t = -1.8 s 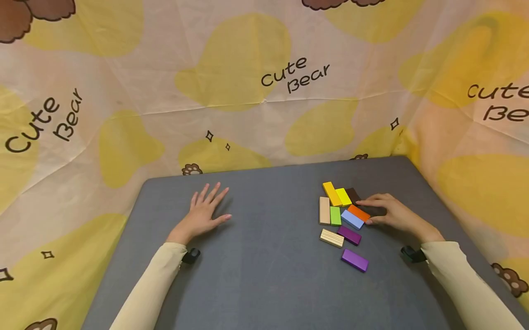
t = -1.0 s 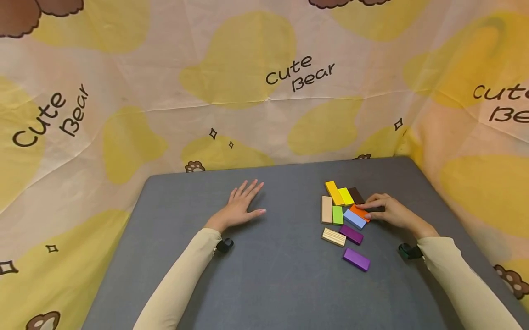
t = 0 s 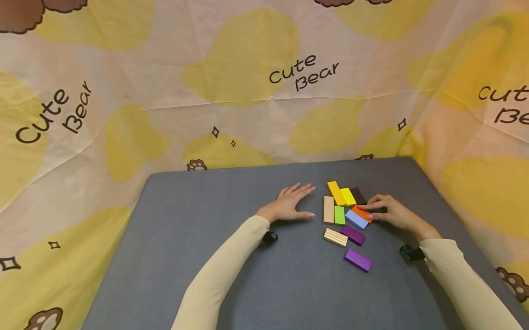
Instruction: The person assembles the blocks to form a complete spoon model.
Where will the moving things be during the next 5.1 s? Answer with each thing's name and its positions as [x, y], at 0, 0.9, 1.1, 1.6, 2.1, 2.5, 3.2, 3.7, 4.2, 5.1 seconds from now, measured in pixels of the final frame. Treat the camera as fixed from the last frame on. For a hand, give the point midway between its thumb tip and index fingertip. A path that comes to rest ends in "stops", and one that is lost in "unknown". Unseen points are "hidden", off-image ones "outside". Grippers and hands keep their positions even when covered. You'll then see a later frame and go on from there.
long plain wooden block: [329, 209] [329, 209] [329, 209] [323, 209] [295, 214] [265, 218] [251, 220] stops
left hand: [310, 202] [323, 210] [323, 210] [318, 209] [289, 214] [260, 219] [244, 220] stops

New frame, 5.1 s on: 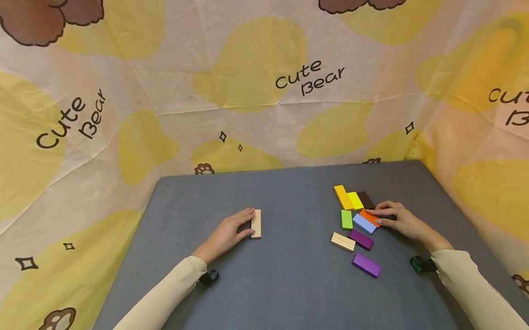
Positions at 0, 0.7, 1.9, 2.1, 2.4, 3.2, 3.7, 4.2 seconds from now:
orange block: [369, 218] [369, 218] [371, 217] [372, 217] [373, 217] [358, 206] [330, 203] [303, 204]
left hand: [250, 222] [252, 230] stops
right hand: [369, 218] [370, 217] [372, 222] [373, 222] [374, 221] [359, 210] [332, 205] [303, 205]

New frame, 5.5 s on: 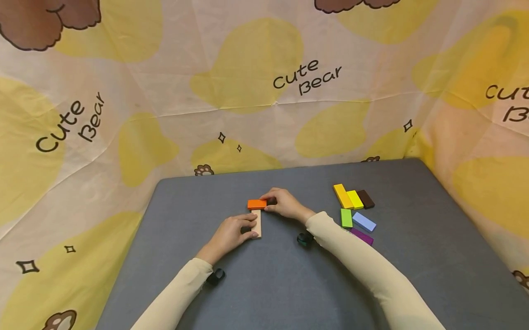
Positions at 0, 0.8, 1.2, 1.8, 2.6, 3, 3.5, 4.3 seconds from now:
right hand: [257, 204] [255, 206] [255, 206] [255, 206] [283, 194] [326, 201] [345, 219] [344, 218]

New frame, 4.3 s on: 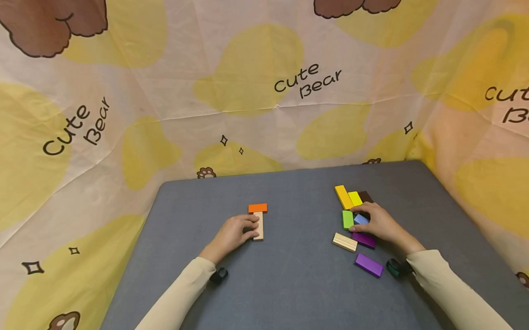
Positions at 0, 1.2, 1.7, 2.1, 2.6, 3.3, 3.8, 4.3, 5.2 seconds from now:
light green block: [348, 219] [344, 215] [297, 234] [269, 249] [259, 251] stops
right hand: [345, 220] [342, 217] [294, 235] [265, 250] [256, 253] [254, 254] [255, 255] [276, 241] [363, 224]

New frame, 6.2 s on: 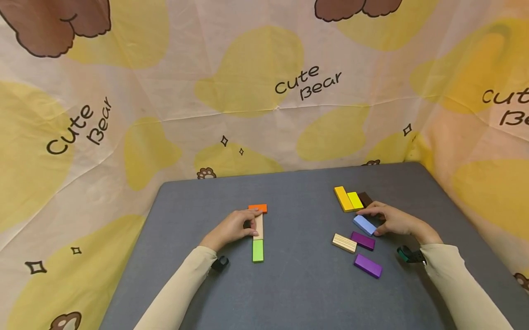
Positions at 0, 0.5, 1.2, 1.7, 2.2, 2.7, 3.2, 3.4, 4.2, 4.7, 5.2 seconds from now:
light blue block: [365, 225] [363, 223] [325, 236] [288, 263] [262, 278] [256, 276] stops
left hand: [251, 233] [250, 233] [248, 234] [248, 243] stops
right hand: [361, 225] [359, 222] [322, 237] [283, 265] [257, 281] [251, 279] [250, 281] [251, 282] [251, 281] [252, 280] [282, 249]

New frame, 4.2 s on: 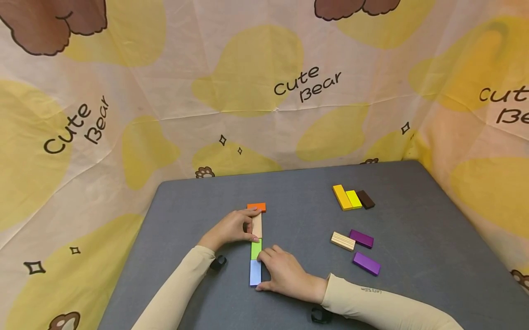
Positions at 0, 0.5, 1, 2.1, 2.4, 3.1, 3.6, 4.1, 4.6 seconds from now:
long golden yellow block: [341, 197] [341, 197] [341, 197] [341, 197] [341, 196] [341, 196] [339, 196] [337, 194] [332, 191]
left hand: [248, 240] [248, 240] [247, 240] [249, 234] [251, 232] [255, 227] stops
right hand: [252, 277] [254, 276] [283, 245] [342, 203] [343, 204] [339, 207] [339, 207] [342, 204] [339, 197]

